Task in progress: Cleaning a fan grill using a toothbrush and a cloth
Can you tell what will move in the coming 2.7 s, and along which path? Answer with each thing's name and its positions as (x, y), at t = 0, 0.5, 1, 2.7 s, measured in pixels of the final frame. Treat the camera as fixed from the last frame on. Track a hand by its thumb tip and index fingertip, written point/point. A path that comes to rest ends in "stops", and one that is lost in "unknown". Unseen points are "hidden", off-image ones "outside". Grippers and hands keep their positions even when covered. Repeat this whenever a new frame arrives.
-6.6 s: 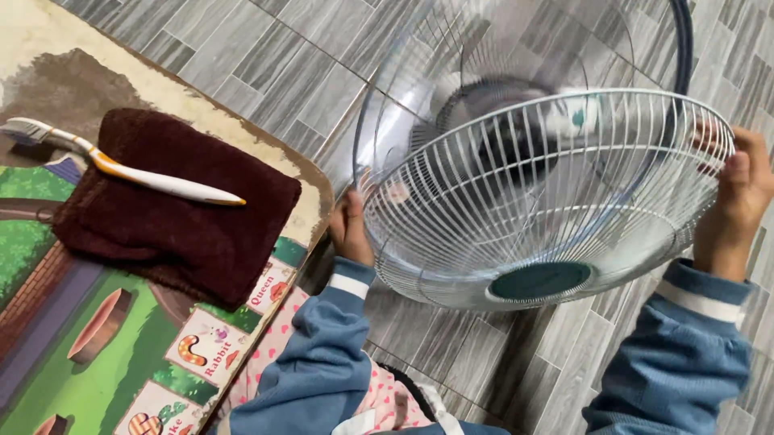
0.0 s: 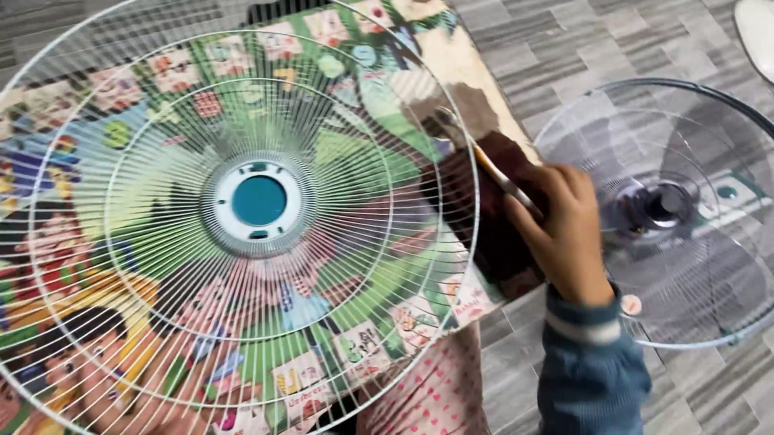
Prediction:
white and orange toothbrush: (490, 167) (535, 134) (367, 336) (344, 258)
right hand: (505, 199)/(524, 175) (544, 175)/(559, 161) (440, 330)/(375, 313) (398, 235)/(323, 255)

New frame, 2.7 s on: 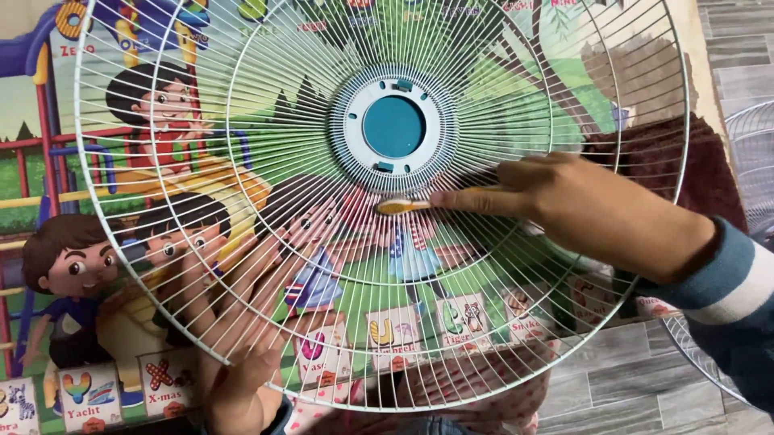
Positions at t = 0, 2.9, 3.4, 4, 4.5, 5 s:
white and orange toothbrush: (466, 198) (656, 44) stops
dark maroon cloth: (677, 175) (664, 190) outside (455, 213) (465, 208) (531, 181)
right hand: (528, 192)/(439, 187) (671, 233)/(713, 205) outside (474, 230)/(431, 163) (521, 217)/(498, 170) (520, 194)/(508, 96)

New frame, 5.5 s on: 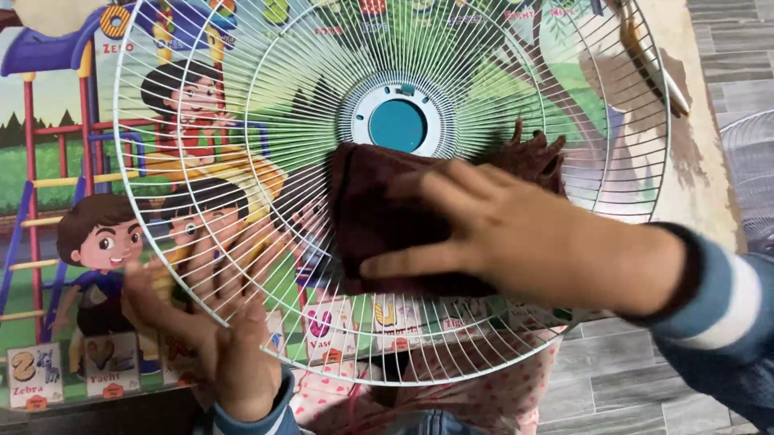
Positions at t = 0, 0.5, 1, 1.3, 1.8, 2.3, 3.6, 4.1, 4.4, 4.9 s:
dark maroon cloth: (423, 217) (468, 220) (491, 258) (478, 261) (464, 231) (463, 224) (425, 294) (426, 235) (427, 222) (422, 227)
left hand: (251, 310)/(143, 265) (348, 395)/(295, 316) (365, 340)/(318, 346) (363, 337)/(333, 352) (368, 346)/(334, 351) (379, 353)/(336, 362) (369, 341)/(333, 358) (407, 340)/(360, 362) (410, 328)/(381, 356) (395, 341)/(382, 358)
right hand: (487, 236)/(364, 260) (463, 247)/(438, 229) (451, 311)/(436, 237) (452, 272)/(379, 243) (422, 197)/(389, 178) (418, 190)/(385, 166) (387, 293)/(351, 253) (376, 194)/(367, 178) (386, 187)/(358, 159) (367, 194)/(356, 167)

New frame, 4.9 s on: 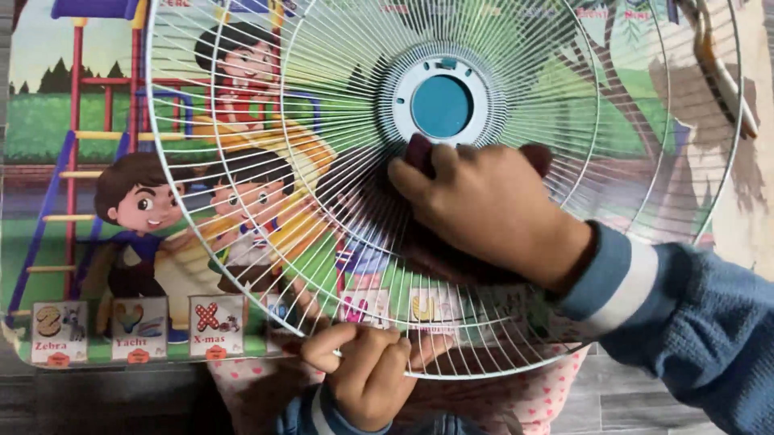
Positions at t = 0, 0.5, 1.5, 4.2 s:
white wire front fan grill with teal hub: (440, 106) (437, 109) (438, 90) hidden
dark maroon cloth: (466, 224) (438, 320) (433, 298) (484, 276)
left hand: (423, 336)/(410, 352) (397, 336)/(396, 356) (410, 302)/(384, 323) unknown
right hand: (412, 183)/(403, 155) (394, 319)/(360, 286) (402, 312)/(361, 268) (432, 278)/(416, 237)

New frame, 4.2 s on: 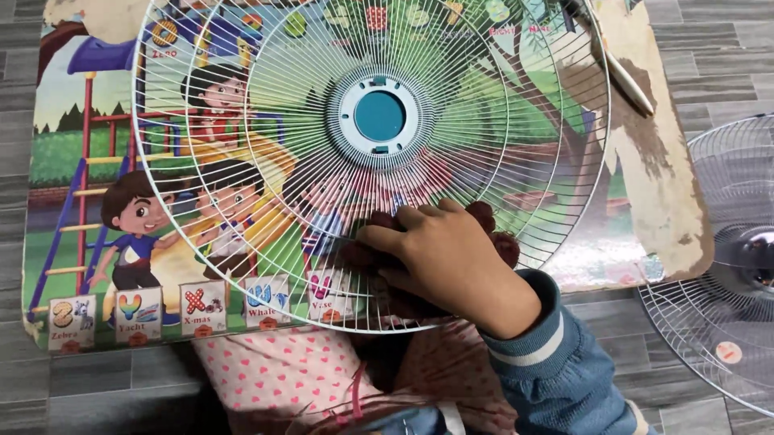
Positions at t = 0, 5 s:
dark maroon cloth: (429, 260) (382, 266)
right hand: (384, 265)/(368, 231) (392, 273)/(363, 249)

